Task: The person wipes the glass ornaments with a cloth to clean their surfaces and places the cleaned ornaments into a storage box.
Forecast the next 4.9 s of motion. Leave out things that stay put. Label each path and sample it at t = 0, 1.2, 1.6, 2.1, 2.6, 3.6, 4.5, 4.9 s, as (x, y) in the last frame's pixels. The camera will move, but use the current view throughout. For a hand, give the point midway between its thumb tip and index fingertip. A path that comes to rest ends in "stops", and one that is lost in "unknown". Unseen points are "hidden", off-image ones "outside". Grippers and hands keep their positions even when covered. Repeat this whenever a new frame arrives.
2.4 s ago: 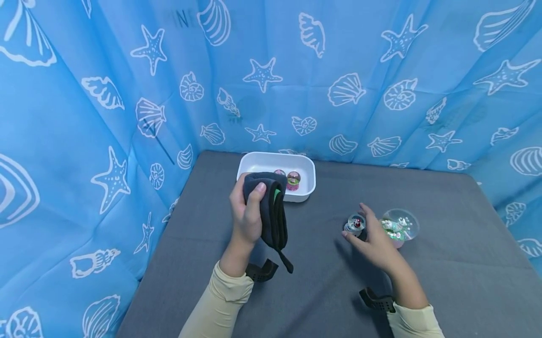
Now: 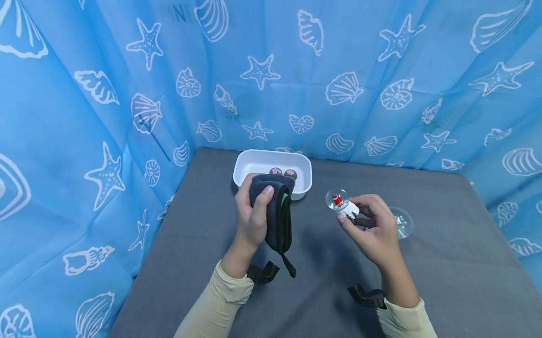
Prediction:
small snow globe with white base and red figure: (342, 204) (311, 197) (309, 198) (302, 204) (301, 205) (297, 205) stops
left hand: (278, 187) (281, 189) (285, 189) stops
right hand: (349, 212) (321, 202) (319, 203) (309, 207) (309, 210) (310, 210) (308, 212) (308, 215)

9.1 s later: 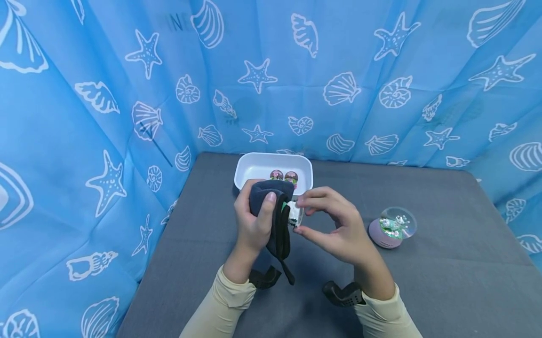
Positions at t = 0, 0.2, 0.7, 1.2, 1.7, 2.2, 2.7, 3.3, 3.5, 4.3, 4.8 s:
small snow globe with white base and red figure: (292, 212) (293, 211) (295, 211) (295, 208) (294, 211) (293, 213) (298, 212) (306, 209) (312, 207) (309, 203) (304, 203)
right hand: (302, 218) (305, 218) (308, 217) (309, 212) (308, 214) (307, 217) (311, 214) (320, 204) (322, 201) (318, 203) (313, 206)

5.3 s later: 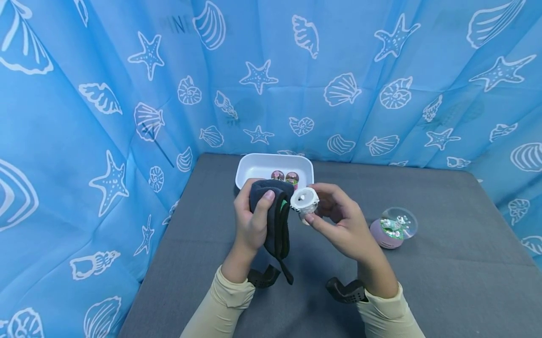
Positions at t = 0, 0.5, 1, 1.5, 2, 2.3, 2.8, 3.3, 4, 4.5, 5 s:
small snow globe with white base and red figure: (306, 204) (309, 208) (303, 208) (297, 210) (295, 209) (293, 209) (294, 213) stops
right hand: (313, 204) (314, 210) (305, 213) (302, 215) (304, 212) (305, 212) (306, 206) (303, 216) (304, 216) (305, 211) (301, 220)

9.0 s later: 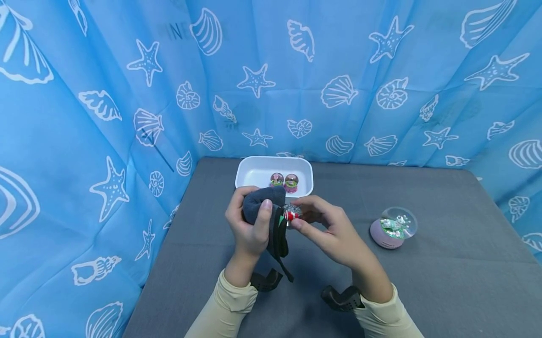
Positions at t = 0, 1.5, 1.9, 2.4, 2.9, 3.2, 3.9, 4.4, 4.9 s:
left hand: (272, 197) (262, 196) stops
right hand: (298, 214) (297, 220) (295, 220) (295, 222) (296, 227) (296, 221) (294, 217) (293, 217) (292, 223)

